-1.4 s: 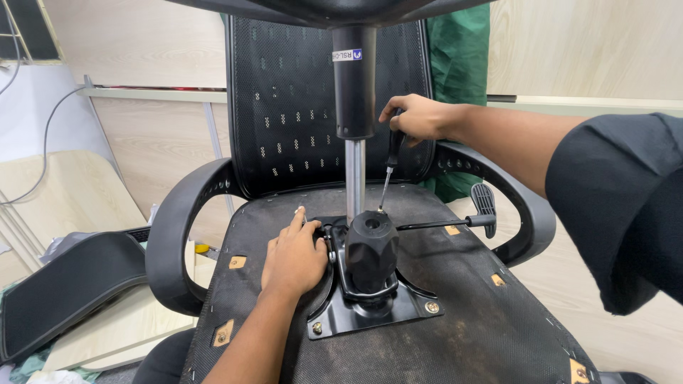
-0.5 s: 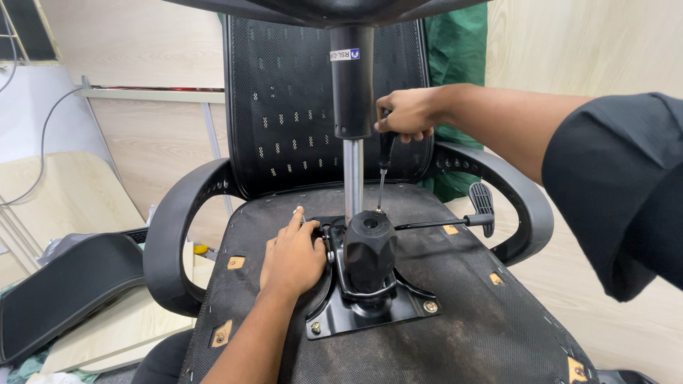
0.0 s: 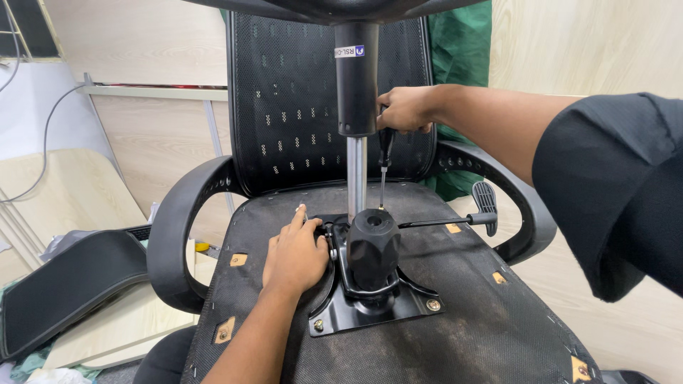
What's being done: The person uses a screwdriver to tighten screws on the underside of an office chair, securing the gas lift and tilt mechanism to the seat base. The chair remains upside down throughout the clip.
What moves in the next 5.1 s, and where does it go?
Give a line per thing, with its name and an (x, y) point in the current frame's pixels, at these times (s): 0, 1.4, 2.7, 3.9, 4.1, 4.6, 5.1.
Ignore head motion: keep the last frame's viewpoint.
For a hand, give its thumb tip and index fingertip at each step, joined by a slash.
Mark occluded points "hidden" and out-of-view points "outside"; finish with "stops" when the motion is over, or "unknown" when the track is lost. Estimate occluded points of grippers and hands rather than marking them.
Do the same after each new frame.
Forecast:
left hand: (322, 239)/(316, 222) (322, 239)/(317, 221) (321, 238)/(317, 220) (322, 238)/(317, 220) (323, 238)/(317, 220) (321, 237)/(317, 221) (321, 239)/(304, 211)
right hand: (370, 126)/(382, 105) (385, 127)/(386, 123) (396, 127)/(403, 122) (387, 126)/(385, 124) (380, 126)/(388, 125) (387, 124)/(395, 125) (384, 130)/(390, 128)

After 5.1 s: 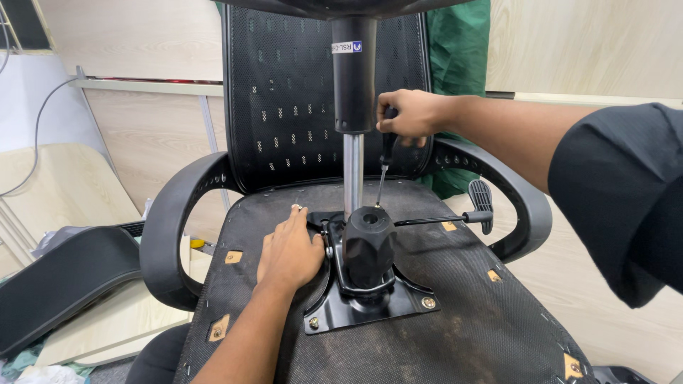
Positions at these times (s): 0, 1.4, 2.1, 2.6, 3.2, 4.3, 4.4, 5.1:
right hand: (382, 127)/(387, 126) (377, 127)/(386, 122) (386, 128)/(400, 126) (388, 124)/(402, 126) (383, 124)/(383, 118) (390, 127)/(400, 126) (389, 127)/(399, 125) (388, 129)/(388, 124)

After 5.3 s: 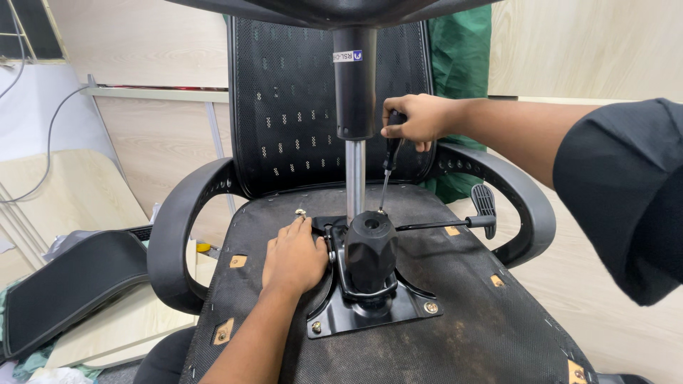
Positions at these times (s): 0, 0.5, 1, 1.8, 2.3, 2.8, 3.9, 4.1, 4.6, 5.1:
black-handled screwdriver: (390, 159) (392, 159) (392, 160) (395, 150) (399, 166) (381, 166) (286, 162) (286, 165) stops
left hand: (320, 238)/(305, 217) (321, 237)/(309, 220) (321, 236)/(309, 219) (322, 239)/(308, 217) (321, 237)/(290, 213) (319, 236)/(298, 214) stops
right hand: (386, 135)/(394, 129) (391, 132)/(405, 120) (386, 132)/(405, 130) (391, 119)/(396, 115) (387, 125)/(395, 113) (358, 113)/(370, 93) (262, 129)/(271, 119) (263, 133)/(272, 124) (266, 138)/(275, 128) (265, 132)/(272, 122)

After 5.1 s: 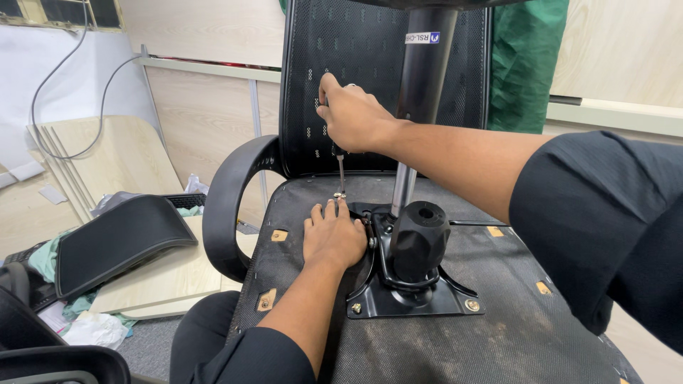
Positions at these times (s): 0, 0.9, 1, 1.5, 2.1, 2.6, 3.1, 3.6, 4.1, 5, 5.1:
right hand: (320, 110)/(328, 101) (319, 111)/(325, 108) (320, 112)/(326, 107) (323, 108)/(331, 105) (329, 111)/(335, 105) (329, 110)/(323, 110) (309, 114)/(308, 109) (316, 115)/(311, 108) (309, 122)/(313, 120) (320, 109)/(327, 112) (331, 109)/(323, 112)

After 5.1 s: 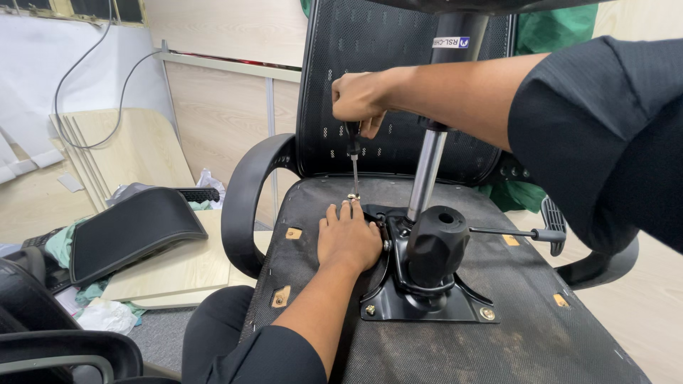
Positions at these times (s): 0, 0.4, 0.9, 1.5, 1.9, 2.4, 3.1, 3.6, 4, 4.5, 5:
right hand: (352, 110)/(344, 113) (342, 111)/(355, 113) (333, 120)/(338, 122) (345, 113)/(373, 100) (343, 115)/(352, 113) (346, 112)/(352, 121) (340, 115)/(350, 112) (335, 120)/(348, 115) (342, 121)/(354, 121) (333, 111)/(372, 123) (338, 111)/(350, 110)

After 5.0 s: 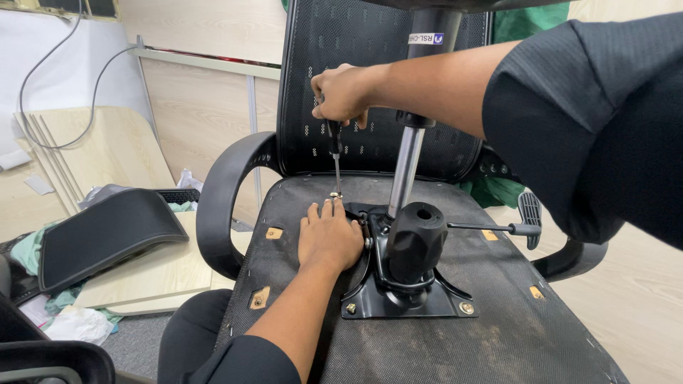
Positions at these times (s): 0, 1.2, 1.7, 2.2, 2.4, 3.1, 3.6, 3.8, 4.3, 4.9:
left hand: (354, 220)/(333, 197) (354, 220)/(334, 197) (341, 210)/(323, 187) (316, 105)/(328, 104) (316, 88)/(336, 123) (340, 92)/(342, 117) (341, 98)/(344, 123) (336, 101)/(337, 122) (348, 111)/(333, 125) (346, 112)/(347, 123)
right hand: (315, 108)/(329, 108) (334, 112)/(330, 108) (316, 113)/(325, 106) (310, 89)/(304, 83) (304, 66)/(321, 76) (392, 184)/(381, 213) (398, 190)/(388, 218) (401, 189)/(389, 219) (415, 85)/(404, 102) (322, 103)/(304, 81)

